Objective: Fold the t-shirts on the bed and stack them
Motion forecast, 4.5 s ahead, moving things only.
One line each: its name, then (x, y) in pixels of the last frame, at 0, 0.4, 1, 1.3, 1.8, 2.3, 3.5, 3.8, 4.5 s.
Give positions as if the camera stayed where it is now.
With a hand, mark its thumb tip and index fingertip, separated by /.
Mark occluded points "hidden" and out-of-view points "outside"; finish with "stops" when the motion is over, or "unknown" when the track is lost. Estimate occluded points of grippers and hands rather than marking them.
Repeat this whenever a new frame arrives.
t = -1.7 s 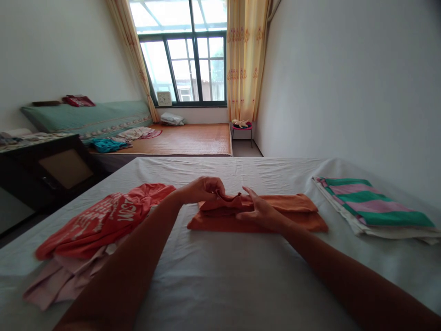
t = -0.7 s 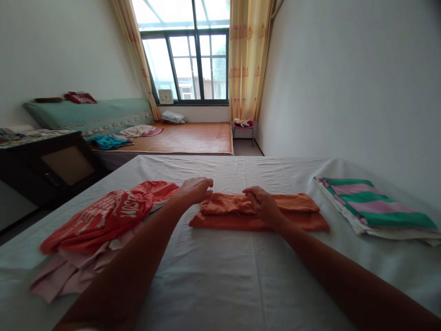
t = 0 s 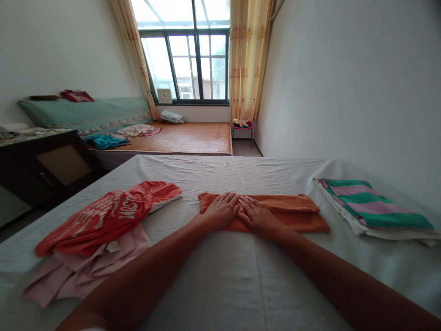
rust-orange t-shirt: (262, 211) (258, 213) (262, 215) (261, 214) (258, 216) (229, 218) (228, 218) (223, 217) (223, 218)
left hand: (239, 205)/(241, 197) (240, 208)/(239, 197) (241, 209)/(239, 198) (224, 209)/(222, 196) (216, 207)/(221, 203) (201, 193)/(207, 190) (212, 208)/(209, 213) (201, 198)/(200, 199) (198, 196)/(197, 199)
right hand: (240, 213)/(237, 199) (251, 209)/(250, 198) (295, 208)/(297, 198) (298, 207)/(298, 198) (301, 206)/(314, 210) (253, 186)/(257, 187) (245, 202)/(252, 199) (240, 205)/(239, 202) (239, 206)/(237, 205)

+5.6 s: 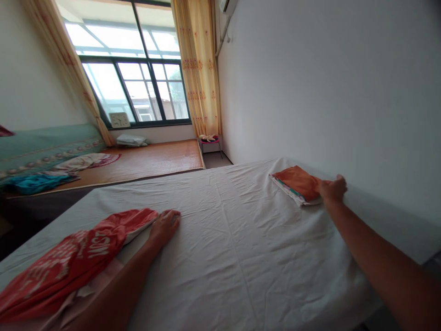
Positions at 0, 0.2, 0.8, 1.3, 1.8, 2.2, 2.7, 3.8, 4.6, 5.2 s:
red t-shirt with lettering: (76, 257) (76, 257) (88, 257) (226, 191) (214, 209) (217, 207) (215, 202) (215, 216) (233, 220) (229, 235)
left hand: (177, 218)/(180, 215) (179, 221)/(182, 216) (111, 238)/(110, 239) (195, 171)/(197, 170) (190, 197)/(190, 198) (195, 201)/(195, 202) (168, 199)/(166, 194) (152, 194)/(153, 193) (211, 262)/(222, 260) (187, 210)/(189, 214)
right hand: (320, 179)/(329, 168) (284, 183)/(284, 172) (234, 211)/(227, 210) (244, 193)/(236, 195) (252, 187)/(249, 184) (258, 182)/(255, 178) (263, 184)/(264, 175) (266, 179)/(266, 179) (252, 201)/(248, 194) (264, 194)/(262, 197)

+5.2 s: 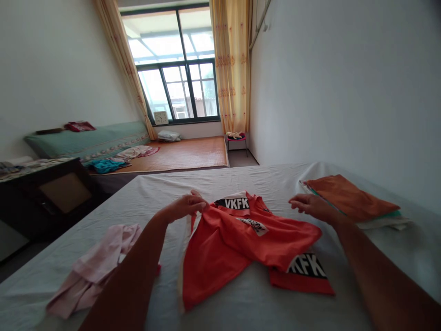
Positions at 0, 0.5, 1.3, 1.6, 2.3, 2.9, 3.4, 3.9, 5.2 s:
red t-shirt with lettering: (245, 239) (239, 241) (238, 207) (234, 207) (234, 207) (234, 207) (232, 206) (238, 210) (236, 224)
left hand: (204, 207)/(206, 211) (194, 201)/(194, 194) (203, 206)/(206, 203) (186, 219)/(190, 210) (186, 220)/(188, 210) (187, 223)/(195, 214) (192, 236)/(200, 232) (177, 240)/(185, 241) (201, 197)/(203, 190)
right hand: (289, 203)/(287, 206) (250, 197)/(249, 197) (275, 193)/(271, 189) (280, 215)/(272, 207) (283, 215)/(276, 210) (280, 213)/(275, 206) (301, 217)/(286, 209) (310, 220)/(302, 220) (258, 181)/(255, 178)

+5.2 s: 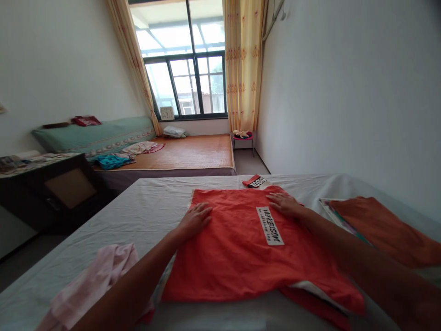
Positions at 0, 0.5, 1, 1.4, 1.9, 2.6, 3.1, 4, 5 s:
red t-shirt with lettering: (245, 244) (246, 242) (248, 219) (244, 214) (245, 223) (242, 221) (241, 221) stops
left hand: (206, 215)/(209, 206) (172, 303)/(187, 298) (192, 218)/(191, 217) (196, 219)/(192, 208) (189, 239)/(192, 233) (241, 252)/(242, 233) (213, 233)/(210, 219) (264, 215)/(258, 201) (263, 212)/(267, 209)
right hand: (273, 199)/(269, 194) (360, 304)/(335, 287) (313, 214)/(305, 216) (305, 216)/(302, 210) (327, 247)/(324, 250) (277, 251)/(271, 228) (306, 230)/(305, 217) (293, 209)/(288, 197) (293, 206)/(288, 206)

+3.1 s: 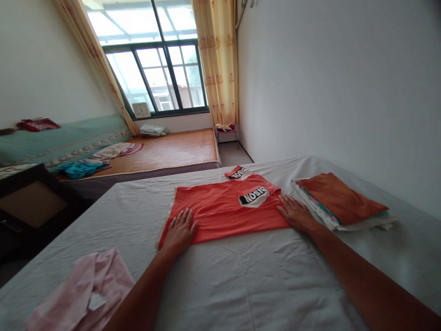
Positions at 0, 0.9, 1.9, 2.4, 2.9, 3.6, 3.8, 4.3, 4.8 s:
left hand: (197, 225)/(194, 213) (243, 202)/(237, 189) (242, 199)/(245, 196) (249, 208)/(257, 205) (252, 212)/(258, 209) (251, 213)/(256, 211) (239, 208)/(243, 203) (178, 193)/(177, 186) (178, 191)/(180, 190)
right hand: (279, 209)/(279, 198) (266, 192)/(262, 182) (267, 190)/(263, 190) (265, 193)/(254, 189) (260, 198)/(258, 190) (264, 197)/(263, 189) (261, 192)/(262, 190) (251, 175)/(254, 174) (251, 174)/(250, 175)

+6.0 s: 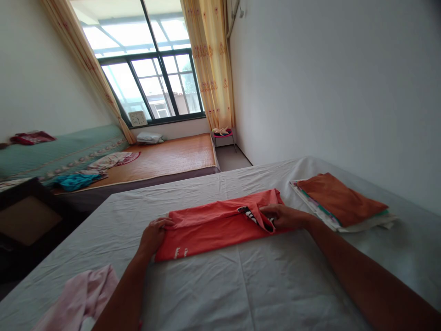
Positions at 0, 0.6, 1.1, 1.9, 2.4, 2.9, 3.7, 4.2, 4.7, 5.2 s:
red t-shirt with lettering: (226, 226) (227, 226) (222, 223) (222, 224) (222, 224) (224, 224) (230, 224) (230, 225) (232, 224) (250, 219)
left hand: (162, 233)/(174, 227) (162, 232)/(174, 226) (240, 235)/(250, 211) (242, 213)/(237, 197) (251, 225)/(253, 210) (246, 221)/(247, 206) (189, 217)/(183, 211) (172, 228)/(169, 219) unknown
right hand: (267, 225)/(259, 221) (264, 202)/(261, 203) (270, 211)/(261, 211) (264, 202)/(260, 199) (251, 217)/(246, 205) (266, 206)/(265, 196) (268, 208)/(265, 200) (268, 207)/(266, 198) (271, 205)/(267, 195) (283, 207)/(274, 202)

